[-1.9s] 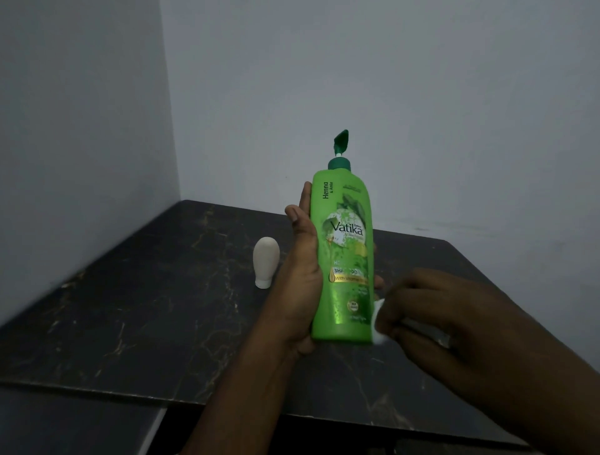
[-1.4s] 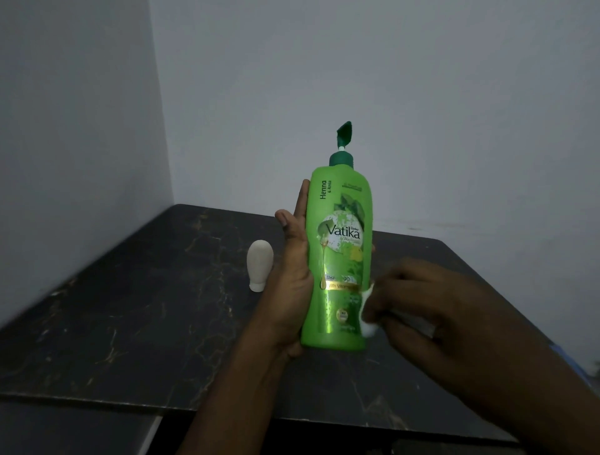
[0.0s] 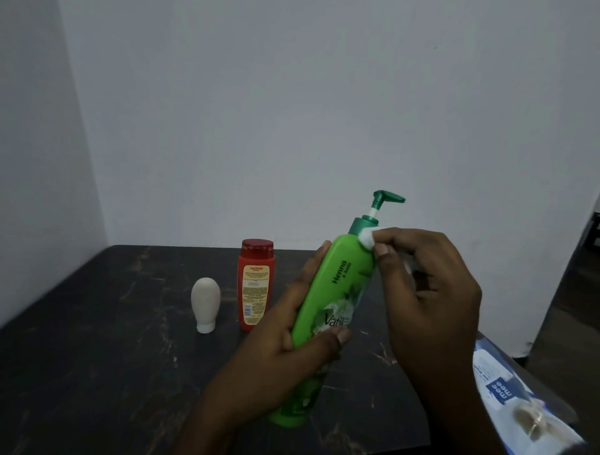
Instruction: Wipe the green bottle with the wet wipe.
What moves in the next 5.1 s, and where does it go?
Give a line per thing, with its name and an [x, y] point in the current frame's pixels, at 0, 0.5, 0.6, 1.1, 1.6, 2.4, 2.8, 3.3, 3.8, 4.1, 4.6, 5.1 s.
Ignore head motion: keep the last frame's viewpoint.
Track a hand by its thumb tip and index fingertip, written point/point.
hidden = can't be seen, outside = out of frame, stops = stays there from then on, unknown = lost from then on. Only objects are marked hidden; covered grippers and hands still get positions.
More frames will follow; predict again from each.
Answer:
green pump bottle: [330, 317] [346, 356] [349, 366] [349, 343] [340, 308] [335, 323] [333, 327] [323, 320] [335, 329] [328, 323] [323, 322] [327, 334]
white wet wipe: [369, 238] [364, 260] [366, 256] [375, 240] [381, 252] [378, 269] [372, 277] [372, 273] [356, 262] [349, 260] [352, 258] [347, 252]
left hand: [346, 328]/[330, 246] [353, 375]/[361, 303] [357, 384]/[357, 319] [361, 346]/[353, 289] [361, 326]/[337, 252] [367, 337]/[355, 303] [354, 339]/[349, 306] [349, 327]/[334, 294] [358, 345]/[352, 311] [350, 335]/[342, 302] [348, 329]/[339, 295] [354, 346]/[350, 315]
right hand: [383, 248]/[374, 238] [385, 254]/[362, 256] unknown

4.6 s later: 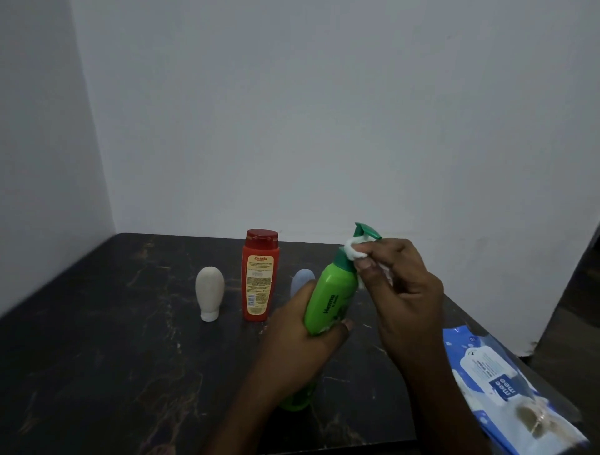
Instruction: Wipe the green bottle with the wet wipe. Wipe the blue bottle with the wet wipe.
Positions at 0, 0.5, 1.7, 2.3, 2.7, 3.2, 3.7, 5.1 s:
green pump bottle: [326, 313] [330, 325] [344, 322] [333, 322] [338, 325] [335, 307] hidden [348, 276]
white wet wipe: [358, 250] [353, 243] [400, 260] [393, 241] [387, 251] [499, 263] hidden hidden
left hand: [352, 321]/[343, 286] [358, 338]/[354, 307] [371, 331]/[367, 301] [362, 332]/[358, 292] [364, 338]/[360, 297] [356, 312]/[344, 282] unknown
right hand: [364, 260]/[356, 246] [375, 251]/[360, 233] [389, 250]/[423, 253] [411, 241]/[400, 226] [415, 253]/[402, 242] [508, 227]/[508, 210] unknown

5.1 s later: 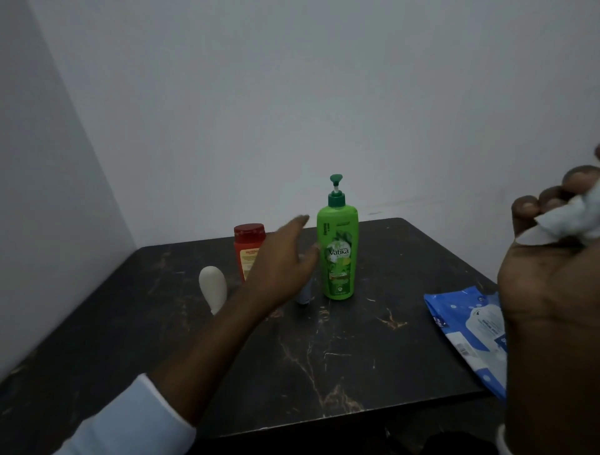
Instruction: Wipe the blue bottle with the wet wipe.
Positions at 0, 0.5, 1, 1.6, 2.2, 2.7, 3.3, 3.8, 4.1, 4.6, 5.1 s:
white wet wipe: hidden hidden hidden [330, 225] [297, 215] [302, 221] [313, 219] [303, 227] [318, 220] [326, 223] [326, 223]
small blue squeeze bottle: [305, 289] [305, 289] [306, 276] [307, 251] [283, 240] [281, 243] [286, 250] [281, 249] [290, 251] [289, 247] [299, 243]

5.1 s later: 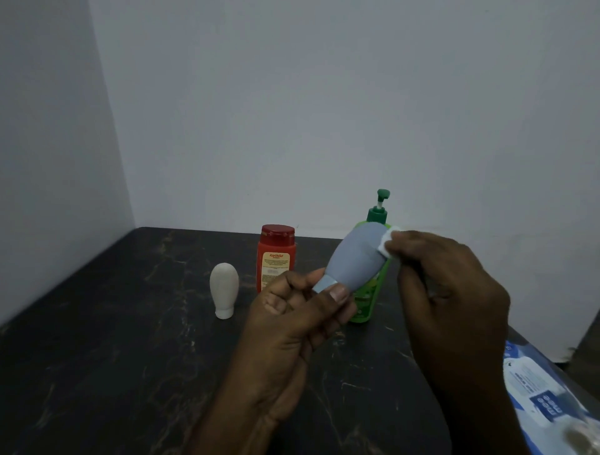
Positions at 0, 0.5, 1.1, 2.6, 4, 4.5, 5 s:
white wet wipe: [387, 242] [388, 240] [378, 238] [352, 267] [354, 264] [374, 249] [357, 262]
small blue squeeze bottle: [355, 260] [355, 257] [355, 266] [344, 286] [344, 285] [346, 278] [334, 268]
left hand: [338, 295]/[321, 270] [342, 294]/[336, 267] [335, 286]/[356, 283] [328, 280]/[361, 300] [329, 279]/[353, 297] [324, 279]/[364, 296] [319, 280]/[366, 292]
right hand: [410, 263]/[396, 241] [403, 266]/[394, 243] [390, 262]/[386, 242] [366, 277]/[359, 261] [364, 275]/[357, 262] [390, 265]/[385, 244] [371, 271]/[364, 253]

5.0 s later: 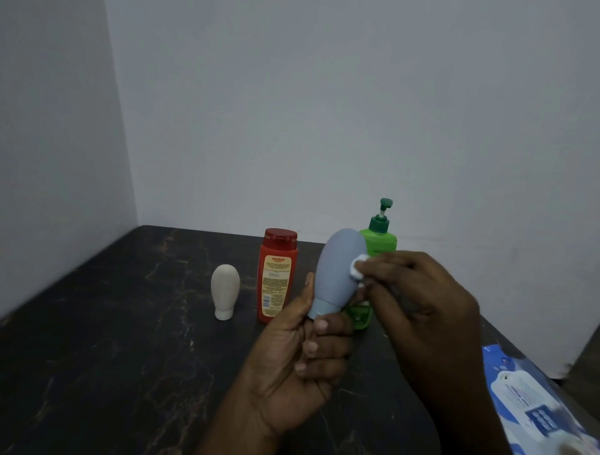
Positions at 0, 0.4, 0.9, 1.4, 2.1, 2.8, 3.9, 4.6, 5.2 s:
white wet wipe: [359, 268] [357, 269] [375, 265] [391, 269] [382, 251] [338, 276] [337, 288] [378, 282] [366, 277]
small blue squeeze bottle: [337, 274] [339, 276] [343, 278] [356, 297] [352, 280] [333, 260] [350, 284] [347, 268] [313, 270]
right hand: [373, 278]/[366, 260] [362, 282]/[360, 269] [381, 276]/[380, 263] [407, 275]/[398, 264] [402, 274]/[396, 250] [356, 291]/[345, 275] [356, 300]/[340, 282] [380, 269]/[382, 261] [377, 280]/[370, 265]

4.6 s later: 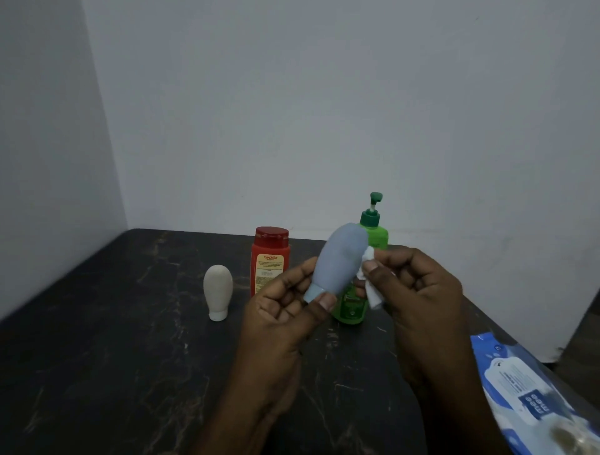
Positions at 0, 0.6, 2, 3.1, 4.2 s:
white wet wipe: [369, 276] [357, 272] [357, 287] [323, 272] [357, 276]
small blue squeeze bottle: [337, 264] [304, 267] [312, 275] [294, 283] [315, 292]
left hand: [336, 299]/[316, 264] [307, 287]/[312, 269] [328, 303]/[304, 257] [334, 295]/[334, 277] [332, 298]/[328, 276]
right hand: [371, 263]/[373, 255] [368, 274]/[361, 259] [361, 281]/[348, 277] [327, 288]/[328, 273] [372, 283]/[358, 271]

